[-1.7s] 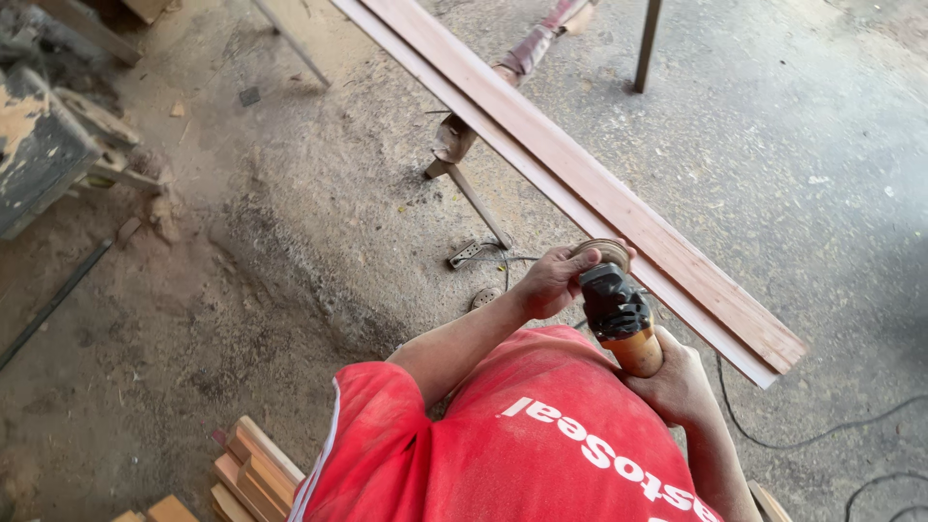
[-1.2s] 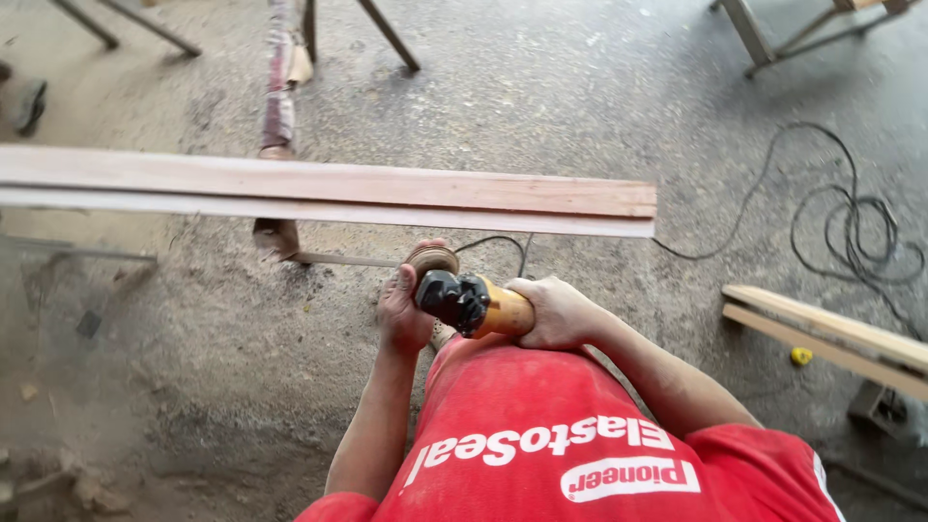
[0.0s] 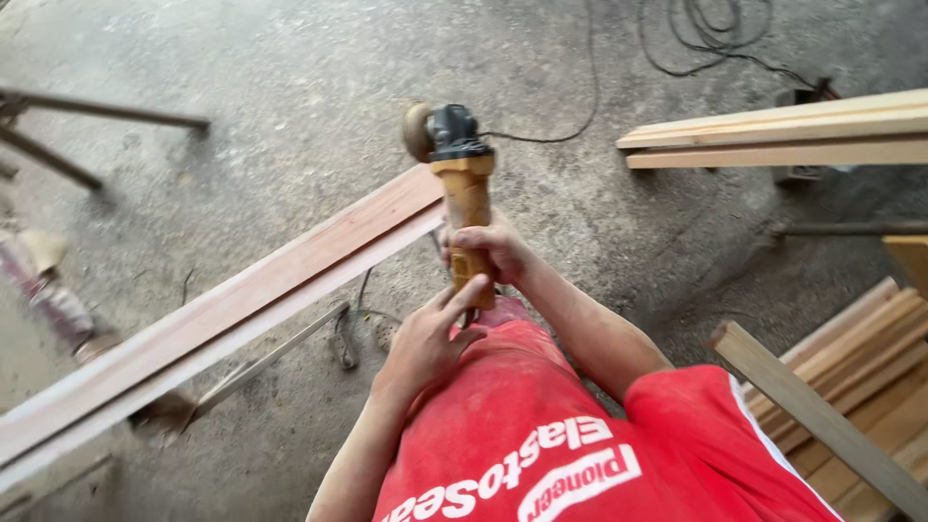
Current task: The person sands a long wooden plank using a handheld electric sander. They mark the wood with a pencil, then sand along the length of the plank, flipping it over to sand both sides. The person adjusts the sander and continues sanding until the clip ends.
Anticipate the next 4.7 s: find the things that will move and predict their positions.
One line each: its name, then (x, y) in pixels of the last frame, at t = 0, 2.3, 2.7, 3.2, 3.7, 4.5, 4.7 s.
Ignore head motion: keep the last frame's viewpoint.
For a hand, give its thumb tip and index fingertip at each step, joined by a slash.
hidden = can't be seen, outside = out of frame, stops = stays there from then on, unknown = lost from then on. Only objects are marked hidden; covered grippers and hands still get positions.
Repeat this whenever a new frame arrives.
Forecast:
yellow and black electric sander: (463, 188) (259, 338) (325, 299) (272, 331) (279, 326) (427, 252) (449, 244)
left hand: (485, 332)/(484, 275) (181, 341)/(169, 334) (196, 339)/(131, 341) unknown
right hand: (459, 236)/(448, 219) (259, 370)/(270, 346) (318, 329)/(330, 312) (270, 365)/(281, 344) (276, 357)/(286, 336) (412, 264)/(422, 255) (430, 253)/(442, 245)

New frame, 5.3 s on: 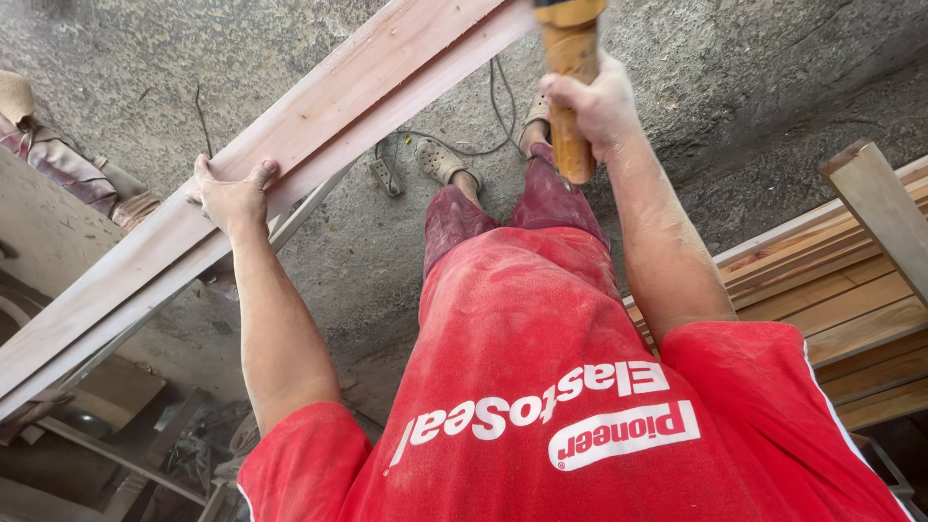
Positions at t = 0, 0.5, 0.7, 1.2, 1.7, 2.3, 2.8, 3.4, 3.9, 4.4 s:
yellow and black electric sander: (571, 36) (608, 12) (580, 24) outside outside (612, 13) (485, 83) (392, 149) (438, 73) (436, 72)
left hand: (276, 163)/(197, 156) (276, 157)/(200, 149) (276, 158)/(201, 148) (278, 160)/(209, 146) (279, 158)/(211, 144) (279, 158)/(212, 147) (280, 155)/(207, 144) (274, 148)/(209, 141) (276, 152)/(215, 147) (281, 154)/(211, 140)
right hand: (547, 83)/(555, 57) (580, 61)/(590, 34) (560, 77)/(567, 47) (569, 26)/(582, 4) (548, 38)/(553, 16) (587, 56)/(593, 33) (477, 129)/(488, 99) (396, 190)/(409, 160) (427, 123)/(442, 97) (426, 119)/(442, 93)

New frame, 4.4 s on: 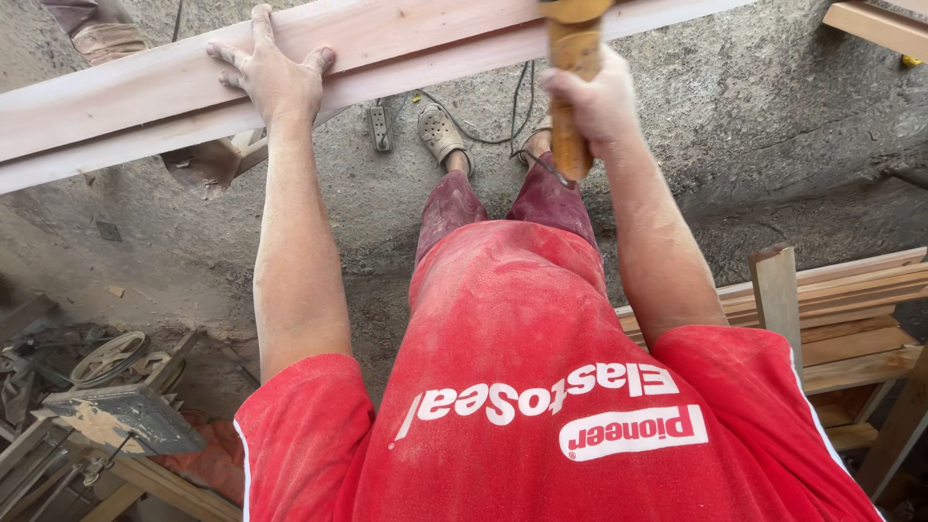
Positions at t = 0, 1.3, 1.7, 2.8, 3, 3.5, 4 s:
yellow and black electric sander: (574, 32) (756, 23) (518, 49) (454, 105) (568, 83) (745, 70) (836, 62)
left hand: (335, 53)/(257, 1) (329, 57)/(263, 7) (335, 57)/(265, 16) (319, 102)/(269, 54) (324, 105)/(276, 53) (483, 160)/(488, 120) (730, 231)/(756, 220)
right hand: (546, 76)/(562, 57) (730, 25)/(731, 15) (500, 92)/(509, 67) (444, 147)/(459, 122) (544, 121)/(554, 100) (710, 104)/(699, 87) (793, 112)/(760, 78)

